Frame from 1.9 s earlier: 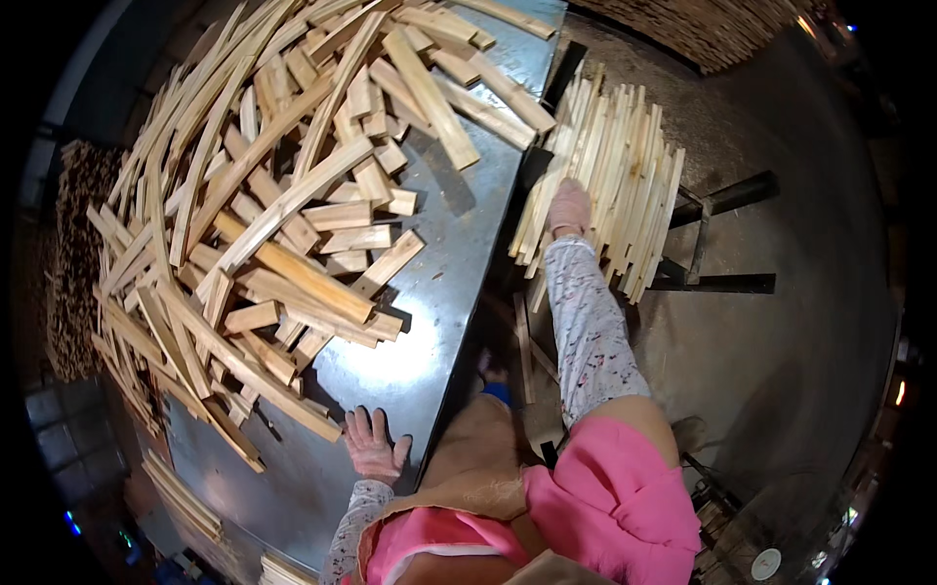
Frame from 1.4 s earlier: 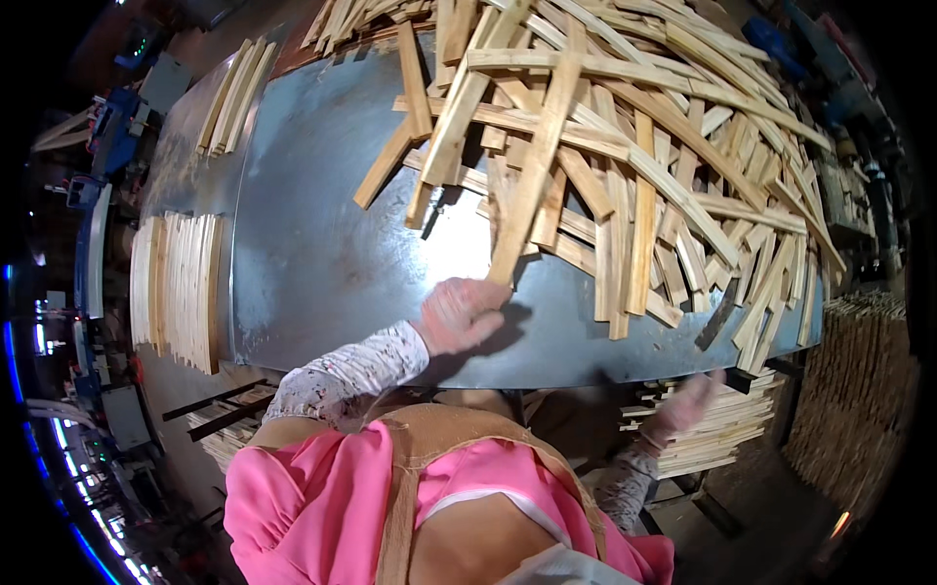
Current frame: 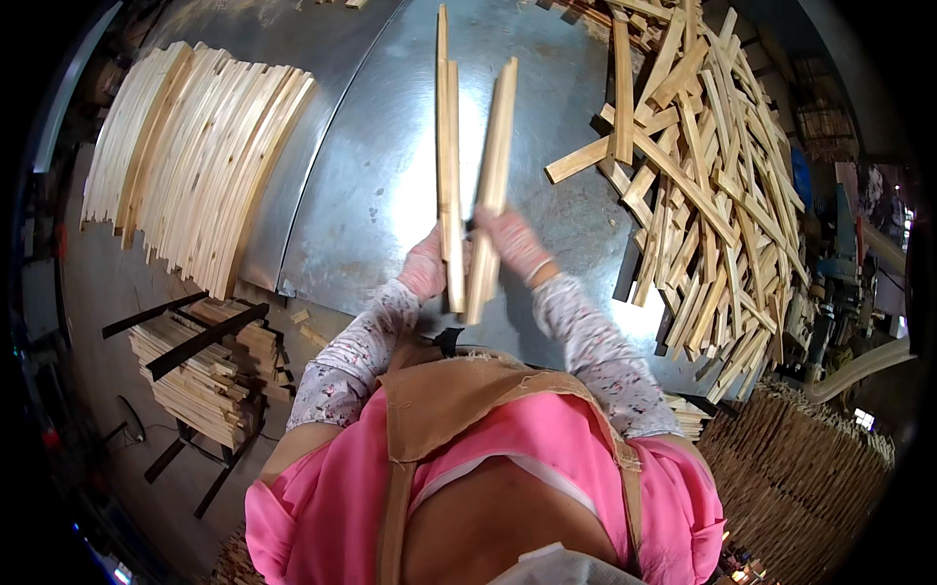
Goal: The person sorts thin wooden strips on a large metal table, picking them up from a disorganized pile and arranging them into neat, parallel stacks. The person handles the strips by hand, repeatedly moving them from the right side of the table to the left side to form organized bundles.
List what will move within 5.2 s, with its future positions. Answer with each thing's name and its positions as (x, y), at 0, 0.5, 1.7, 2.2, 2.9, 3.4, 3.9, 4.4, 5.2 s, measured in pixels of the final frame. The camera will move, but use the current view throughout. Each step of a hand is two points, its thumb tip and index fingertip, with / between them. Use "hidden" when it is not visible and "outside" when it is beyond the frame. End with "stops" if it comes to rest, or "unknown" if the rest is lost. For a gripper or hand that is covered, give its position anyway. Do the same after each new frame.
long pale wooden strip: (444, 154) (410, 157) (207, 187) (189, 184) stops
tan wooden strip: (454, 190) (452, 209) hidden hidden hidden hidden hidden hidden hidden
small bunch of wooden strips: (493, 187) (472, 202) (260, 189) hidden hidden hidden hidden hidden hidden
orange-brown wooden strip: (622, 88) (622, 88) (622, 88) (568, 83) (467, 130) (323, 202) (327, 178) (364, 18) outside
pale wooden strip: hidden hidden hidden hidden (542, 100) (420, 180) (392, 184) (392, 184) (386, 178)
knotted tan wooden strip: hidden hidden hidden hidden (562, 74) (439, 134) (429, 155) (458, 141) (282, 180)
left hand: (441, 221)/(458, 226) (389, 248)/(408, 248) (220, 228)/(207, 216) (472, 163)/(469, 150) (470, 156)/(473, 166) (315, 258)/(322, 255) (302, 249)/(311, 240) (328, 24)/(325, 19) (275, 264)/(249, 237)
right hand: (482, 208)/(501, 194) (456, 249)/(455, 225) (292, 216)/(313, 189) (556, 134)/(573, 129) (507, 159)/(537, 137) (396, 240)/(400, 220) (427, 234)/(421, 238) (435, 245)/(438, 243) (365, 194)/(398, 161)

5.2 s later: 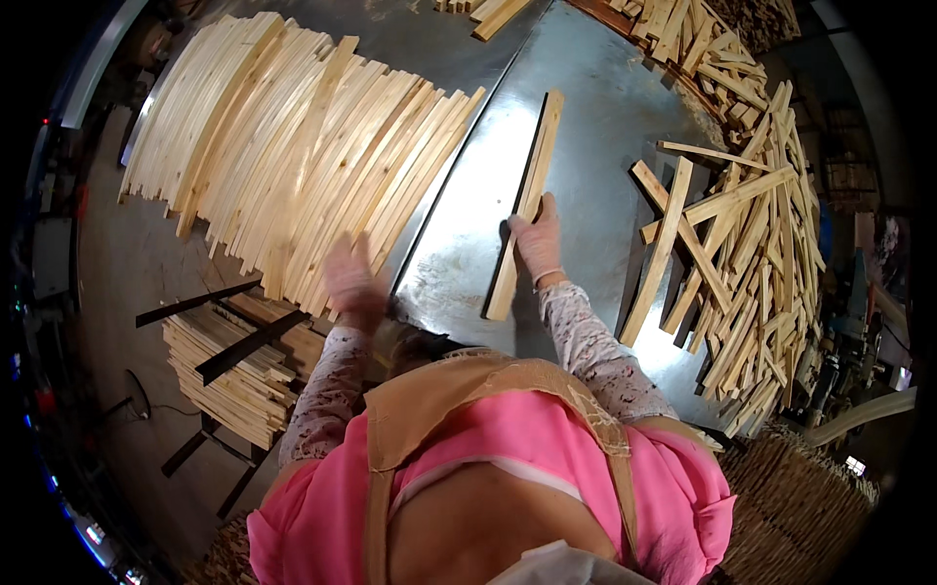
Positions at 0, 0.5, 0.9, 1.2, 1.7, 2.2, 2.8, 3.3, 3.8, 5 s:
long pale wooden strip: (305, 161) (310, 146) (284, 156) (281, 173) stops
pale wooden strip: (524, 205) (405, 202) (405, 202) (405, 202) (405, 202) hidden hidden hidden hidden hidden
pale flat wooden strip: (657, 249) (657, 249) (644, 220) (610, 242) (533, 182) (450, 153) (295, 172) hidden hidden hidden
tan wooden strip: (681, 234) (681, 234) (681, 234) (681, 234) (643, 200) (420, 219) (406, 211) hidden hidden hidden
thin curved wooden strip: (713, 155) (713, 155) (713, 155) (713, 155) (713, 155) (713, 155) (713, 155) (713, 155) (722, 147) (617, 195)
pale knotted wooden strip: hidden hidden (738, 210) (738, 210) hidden hidden hidden (730, 189) (731, 238) (597, 206)
golden wooden strip: hidden hidden hidden hidden hidden hidden hidden (689, 252) (683, 236) (612, 243)
left hand: (401, 269)/(373, 234) (291, 235)/(293, 218) (264, 234)/(245, 208) (456, 242)/(441, 212) (523, 259)/(511, 232) (449, 262)/(430, 230) (279, 215)/(253, 201) (509, 193)/(498, 156) (666, 160)/(673, 131) (590, 239)/(582, 229)
right hand: (510, 218)/(541, 192) (578, 241)/(613, 225) (633, 290)/(654, 276) (606, 281)/(600, 270) (652, 248)/(664, 226) (445, 213)/(432, 212) (487, 197)/(501, 166) (668, 202)/(694, 223) (643, 327)/(661, 314) (632, 203)/(623, 214)

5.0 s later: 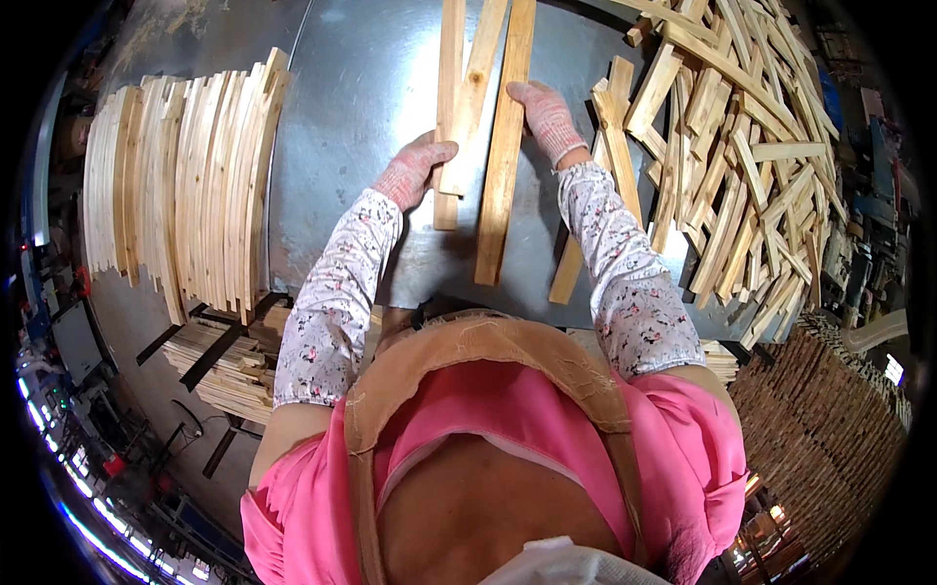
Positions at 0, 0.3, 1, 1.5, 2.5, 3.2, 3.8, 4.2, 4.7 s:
thin curved wooden strip: (476, 80) (452, 108) (275, 175) hidden hidden hidden hidden hidden hidden
pale knotted wooden strip: (449, 102) (427, 100) (260, 183) hidden hidden hidden hidden hidden hidden
golden wooden strip: (505, 139) (507, 152) (452, 187) (628, 277) (667, 340) hidden hidden hidden hidden
curved tan wooden strip: (717, 61) (717, 61) (717, 61) (717, 61) (717, 61) (717, 61) (717, 61) (504, 13) (563, 66)
tan wooden strip: hidden hidden (530, 67) (530, 67) (530, 67) (530, 67) (530, 67) (518, 5) (604, 35)
brown wooden strip: hidden hidden hidden hidden hidden (609, 50) (615, 19) (629, 202) (629, 202)
knotted wooden strip: hidden hidden hidden hidden hidden (698, 50) (698, 50) (698, 54) (634, 52)
left hand: (453, 144)/(458, 133) (421, 200)/(397, 169) (299, 256)/(276, 227) (463, 206)/(472, 168) (638, 316)/(658, 295) (654, 75)/(586, 44) (564, 126)/(534, 80) (483, 82)/(474, 47) (524, 131)/(522, 104)
right hand: (512, 83)/(513, 99) (518, 93)/(524, 103) (442, 140)/(456, 141) (674, 248)/(669, 228) (701, 350)/(695, 352) (751, 346)/(755, 345) (611, 91)/(628, 68) (674, 46)/(705, 51) (584, 132)/(593, 119)

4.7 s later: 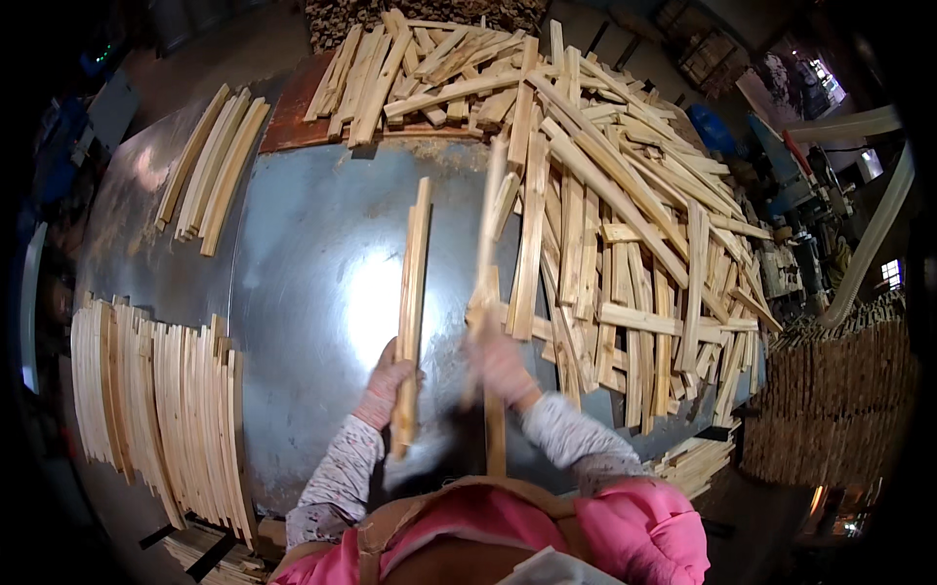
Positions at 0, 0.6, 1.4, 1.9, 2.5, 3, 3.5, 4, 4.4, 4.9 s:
curved tan wooden strip: (406, 329) (394, 314) (374, 346) (360, 375) (346, 394) (346, 431) (287, 400) (255, 438) hidden hidden
tan wooden strip: (419, 300) (414, 294) (390, 343) (376, 374) (367, 390) (369, 426) (299, 402) (263, 433) hidden hidden
knotted wooden strip: (486, 256) (406, 309) (371, 325) (355, 362) (343, 375) (353, 430) (301, 409) (260, 436) (260, 436) hidden
long curved wooden strip: hidden (596, 145) (583, 139) (407, 338) (458, 355) (404, 435) (395, 410) (302, 390) hidden hidden
pale wooden strip: (523, 102) (523, 99) (437, 170) (437, 170) (427, 299) (367, 444) hidden hidden hidden hidden
left hand: (414, 369)/(411, 341) (412, 375)/(411, 352) (392, 371)/(395, 355) (361, 396)/(404, 385) (338, 403)/(378, 396) (354, 444)/(365, 432) (336, 477)/(296, 454) (297, 499)/(263, 475) (292, 501)/(256, 482) (266, 475)/(256, 466)
right hand: (464, 350)/(471, 333) (512, 146)/(531, 133) (710, 190)/(685, 156) (432, 276)/(428, 273) (425, 330)/(435, 327) (453, 475)/(447, 455) (412, 428)/(415, 408) (322, 402)/(330, 386) (258, 287)/(275, 271) (231, 379)/(247, 359)

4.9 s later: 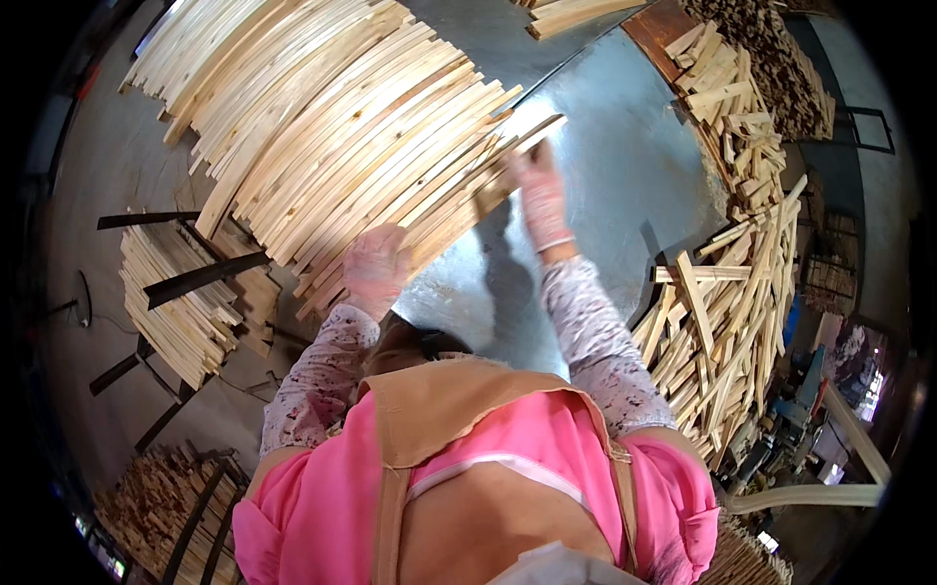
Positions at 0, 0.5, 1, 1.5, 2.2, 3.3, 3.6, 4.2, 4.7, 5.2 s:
wide pale wooden strip: (476, 183) (464, 181) (378, 119) (367, 134) (360, 141) hidden hidden hidden hidden hidden
knotted tan wooden strip: hidden hidden (440, 242) (430, 237) (435, 231) (519, 223) (667, 336) (591, 488) hidden hidden
long pale wooden strip: hidden hidden hidden hidden hidden hidden hidden (657, 293) (590, 331) (280, 523)
left hand: (409, 251)/(402, 233) (406, 175)/(429, 138) (357, 177)/(340, 148) (344, 160)/(348, 151) (384, 254)/(371, 208) (337, 199)/(325, 171) (314, 183)/(302, 165) (600, 332)/(592, 313) (552, 381)/(541, 355) (314, 518)/(315, 508)
right hand: (510, 150)/(516, 145) (464, 157)/(443, 176) (514, 194)/(532, 176) (453, 209)/(454, 218) (434, 215)/(491, 197) (512, 233)/(500, 223) (584, 377)/(592, 374) (592, 485)/(583, 484) (616, 453)/(624, 450) (626, 348)/(636, 327)

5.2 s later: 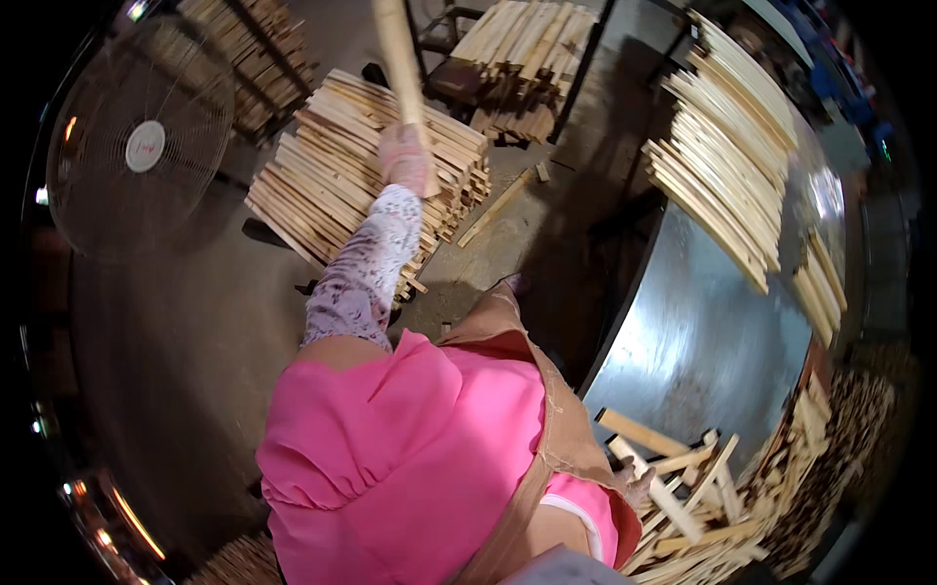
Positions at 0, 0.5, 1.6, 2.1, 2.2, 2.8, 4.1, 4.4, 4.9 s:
brown wooden strip: (622, 469) (622, 469) (619, 490) (690, 388) (692, 369) (726, 239) (746, 256) (746, 256) hidden
pale flat wooden strip: (673, 480) (682, 477) (644, 459) (698, 377) (688, 348) (737, 218) (725, 401) (709, 283) (704, 229)
golden wooden strip: hidden hidden hidden hidden hidden hidden (747, 488) (729, 488) (725, 322)
left hand: (404, 128)/(408, 136) (374, 100)/(369, 105) (589, 230)/(585, 225) (678, 397)/(658, 397) (681, 356)/(668, 361) (727, 215)/(714, 227) (708, 396)/(695, 392) (678, 250)/(689, 246) (698, 327)/(689, 325)
right hand: (631, 465)/(652, 463) (645, 439)/(656, 442) (582, 466)/(595, 491) (658, 383)/(658, 402) (669, 366)/(665, 374) (672, 212)/(669, 213) (725, 448)/(729, 467) (696, 460)/(703, 482) (718, 403)/(713, 418)

